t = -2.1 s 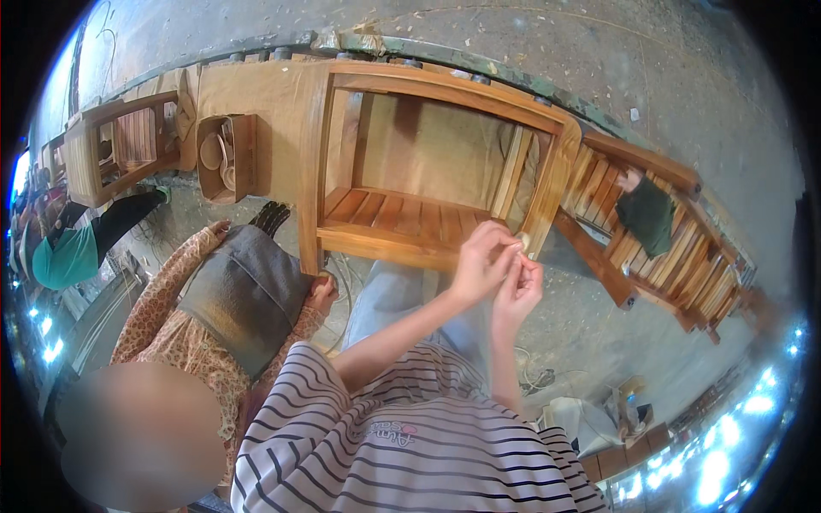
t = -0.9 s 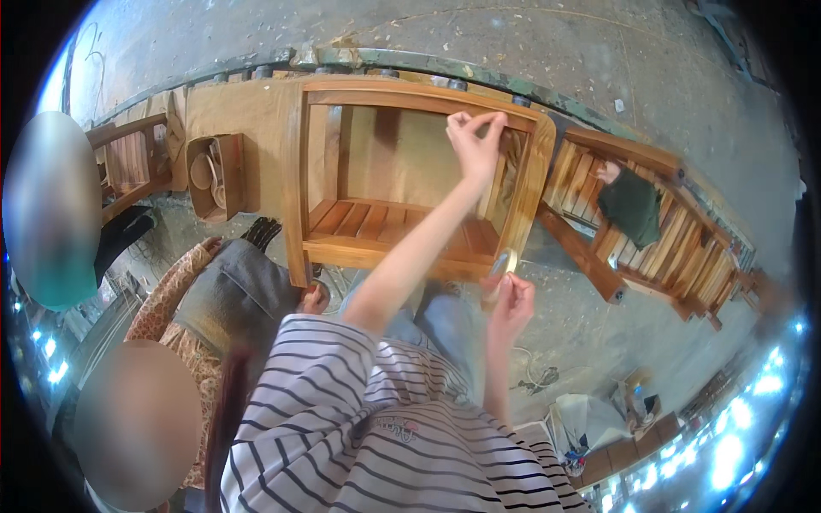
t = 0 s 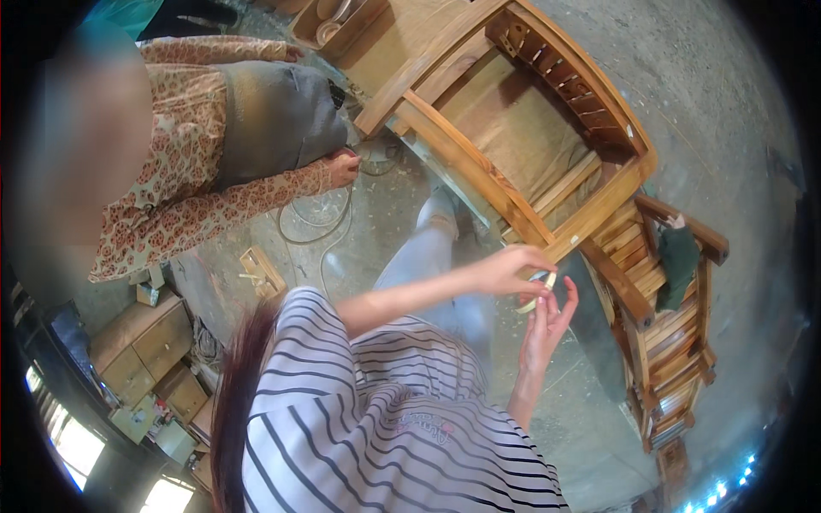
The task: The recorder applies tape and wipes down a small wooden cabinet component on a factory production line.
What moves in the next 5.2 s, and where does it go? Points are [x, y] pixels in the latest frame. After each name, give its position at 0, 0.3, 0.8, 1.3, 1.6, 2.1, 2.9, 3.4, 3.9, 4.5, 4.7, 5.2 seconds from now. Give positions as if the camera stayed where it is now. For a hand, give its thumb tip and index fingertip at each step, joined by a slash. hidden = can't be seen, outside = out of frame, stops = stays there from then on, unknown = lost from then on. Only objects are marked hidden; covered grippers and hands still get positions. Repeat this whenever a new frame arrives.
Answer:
roll of masking tape: [538, 291] [489, 271] [453, 255] [531, 234] [615, 236] [611, 209] [596, 262] [579, 309] [532, 339] [554, 331] [580, 338] [559, 338]
slatted wooden side table: [513, 135] [513, 135] [513, 135] [513, 135] [519, 135] [537, 108] [519, 119] [511, 127] stops
left hand: [548, 291]/[555, 270] [492, 275]/[495, 261] [383, 124]/[382, 127] [399, 104]/[378, 74] [466, 22]/[457, 37] outside [348, 35]/[374, 43] [534, 180]/[549, 140] [515, 353]/[531, 344] [543, 334]/[550, 333] [570, 345]/[576, 342] [656, 147]/[648, 135]
right hand: [542, 296]/[562, 280] [491, 276]/[511, 255] [455, 250]/[454, 252] [543, 240]/[542, 240] [616, 232]/[615, 233] [636, 235]/[635, 225] [584, 271]/[588, 262] [574, 318]/[586, 312] [513, 358]/[537, 344] [535, 344]/[534, 342] [558, 353]/[559, 350] [556, 352]/[556, 348]

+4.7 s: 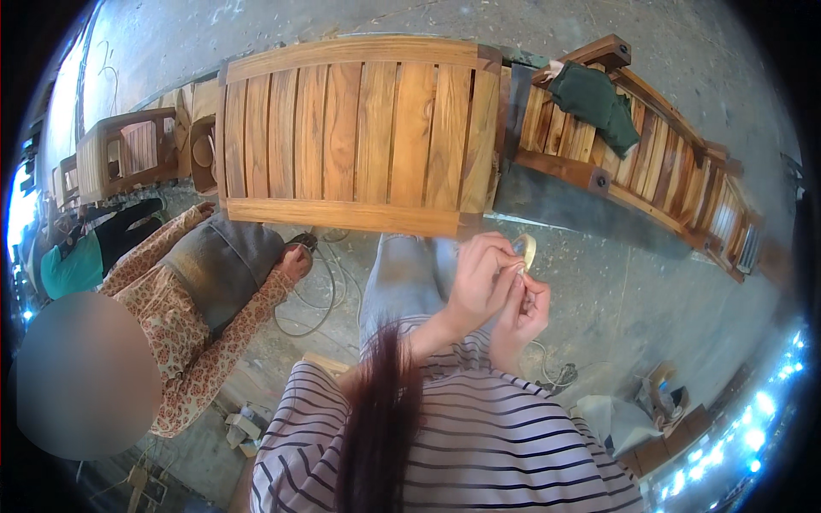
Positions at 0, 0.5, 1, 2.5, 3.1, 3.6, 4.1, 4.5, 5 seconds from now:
roll of masking tape: [523, 253] [515, 265] [479, 263] [343, 270] [392, 279] [416, 295] [411, 306] [441, 316] [488, 280]
left hand: [516, 267]/[513, 262] [435, 45]/[422, 45] [484, 75]/[472, 46] [252, 112]/[247, 113] [320, 187]/[318, 162] [419, 307]/[419, 299] [410, 310]/[406, 306] [362, 208]/[347, 198] [437, 258]/[436, 232]
right hand: [516, 280]/[516, 276] [521, 279]/[520, 275] [491, 274]/[498, 252] [348, 284]/[347, 283] [397, 292]/[398, 275] [422, 308]/[426, 286] [417, 314]/[416, 313] [442, 325]/[441, 324] [500, 282]/[502, 278]

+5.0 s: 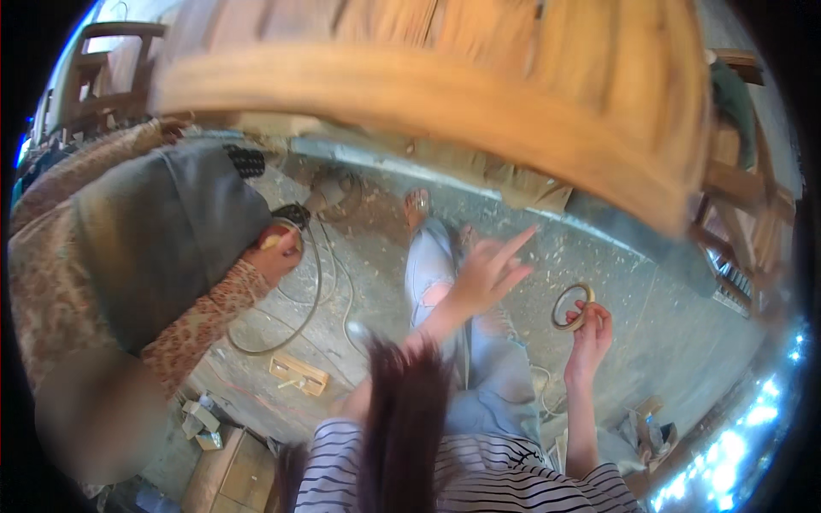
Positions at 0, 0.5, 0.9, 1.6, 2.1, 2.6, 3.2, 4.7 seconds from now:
roll of masking tape: [572, 307] [709, 154] [693, 150] hidden hidden [696, 160] [724, 121] [716, 23]
slatted wooden side table: [462, 83] [462, 83] [441, 118] [421, 150] [407, 152] [409, 136] [424, 89] [419, 38]
right hand: [592, 311]/[591, 305] [714, 170]/[715, 159] [694, 170]/[694, 160] [697, 172]/[701, 171] [698, 189]/[696, 181] [694, 179]/[691, 173] [725, 141]/[723, 128] unknown

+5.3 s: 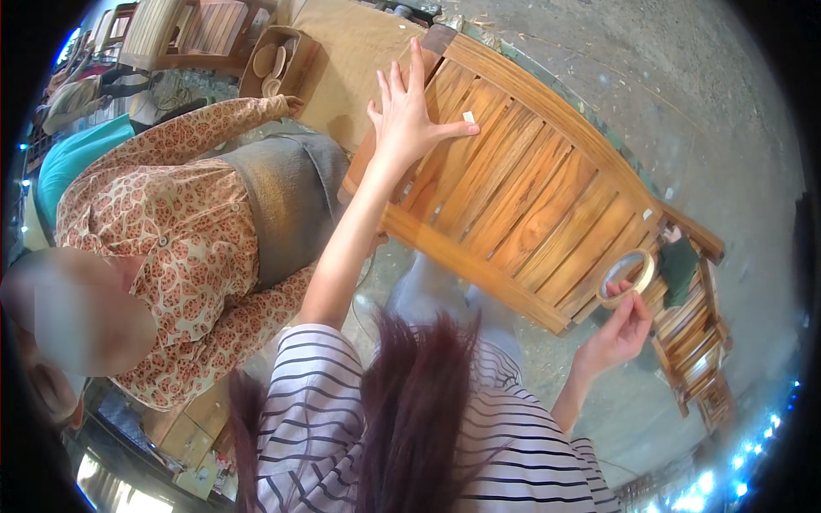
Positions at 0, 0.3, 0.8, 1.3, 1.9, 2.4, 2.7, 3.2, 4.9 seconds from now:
roll of masking tape: [625, 278] [626, 298] [601, 363] [567, 406] [538, 398] [585, 385] [618, 393] [646, 396] [697, 365]
slatted wooden side table: [507, 180] [507, 180] [497, 172] [507, 139] [523, 162] [459, 135] stops
left hand: [477, 129]/[412, 43] [425, 148]/[421, 136] [420, 138]/[382, 77] [410, 88]/[382, 51] [516, 223]/[510, 161] [576, 390]/[585, 385] [611, 405]/[613, 402] [670, 358]/[667, 357] [696, 267]/[700, 257]
right hand: [629, 299]/[630, 294] [628, 318]/[630, 312] [598, 382]/[601, 378] [562, 415]/[565, 412] [529, 410]/[537, 400] [576, 398]/[587, 386] [608, 401]/[615, 393] [639, 407]/[639, 406] [692, 369]/[692, 367]

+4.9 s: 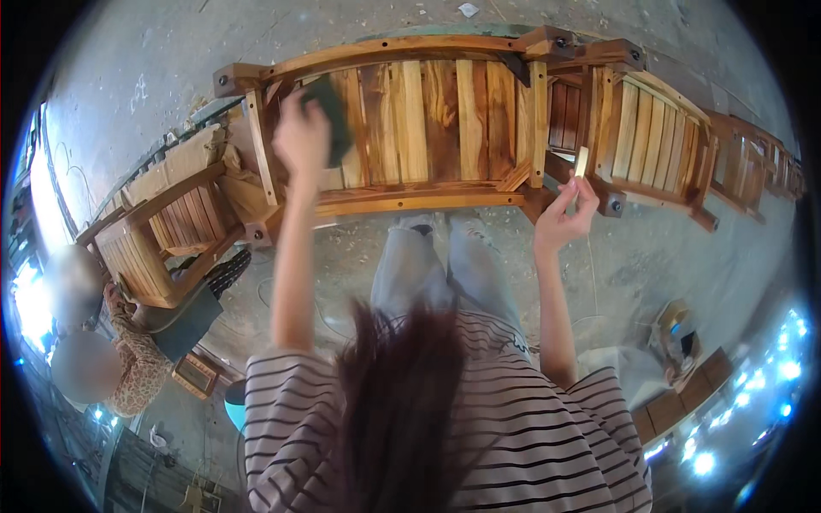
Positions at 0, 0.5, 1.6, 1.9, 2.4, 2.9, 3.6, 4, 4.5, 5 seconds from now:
roll of masking tape: [580, 167] [579, 175] [574, 165] [578, 174] [575, 174] [576, 180] [580, 184] [575, 180] [578, 173] [581, 175]
dark green cloth: [323, 121] [416, 167] [301, 163] [325, 131] [386, 120] [364, 123] [377, 118] [375, 92] [492, 78] [485, 123]
left hand: [319, 104]/[313, 92] [441, 179]/[447, 172] [276, 179]/[228, 154] [327, 146]/[304, 115] [363, 110]/[336, 91] [326, 89]/[301, 87] [367, 119]/[337, 93] [352, 111]/[338, 90] [493, 91]/[504, 54] [473, 137]/[485, 106]
right hand: [572, 182]/[574, 178] [577, 184]/[581, 179] [573, 175]/[574, 173] [577, 187]/[578, 183] [578, 189]/[582, 187] [588, 189]/[591, 186] [589, 189]/[593, 187] [581, 196]/[585, 193] [570, 190]/[574, 188] [573, 192]/[580, 190]

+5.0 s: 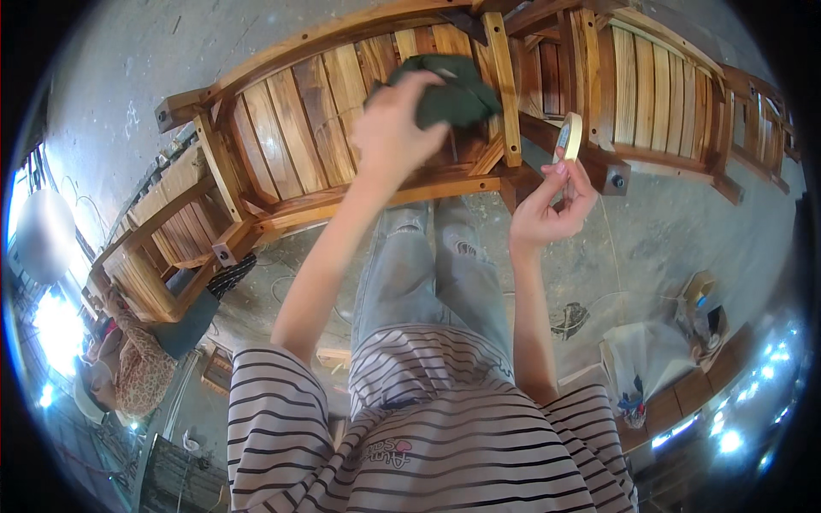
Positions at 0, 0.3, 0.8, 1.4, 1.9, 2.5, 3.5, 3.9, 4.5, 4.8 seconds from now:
roll of masking tape: [568, 141] [564, 138] [566, 139] [562, 141] [563, 140] [563, 138] [576, 139] [445, 6] [331, 82] [377, 180]
slatted wooden side table: [359, 122] [359, 122] [359, 122] [359, 122] [359, 122] [359, 122] [359, 122] [359, 122] [361, 163] [361, 202]
dark green cloth: [439, 94] [429, 39] [433, 100] [402, 42] [402, 52] [426, 101] [325, 164] [175, 213] [250, 227] [244, 216]
left hand: [428, 113]/[431, 73] [424, 39]/outside [459, 129]/[483, 65] [445, 61]/[454, 21] [451, 61]/[470, 11] [470, 156]/[485, 90] [349, 207]/[358, 155] [148, 217]/[132, 192] [240, 217]/[243, 196] [238, 213]/[241, 201]
right hand: [560, 164]/[569, 161] [557, 162]/[564, 159] [559, 166]/[565, 162] [556, 168]/[563, 164] [557, 166]/[563, 162] [563, 161]/[572, 156] [573, 149]/[579, 147] [450, 29]/[458, 19] [329, 85]/[336, 80] [411, 173]/[408, 167]

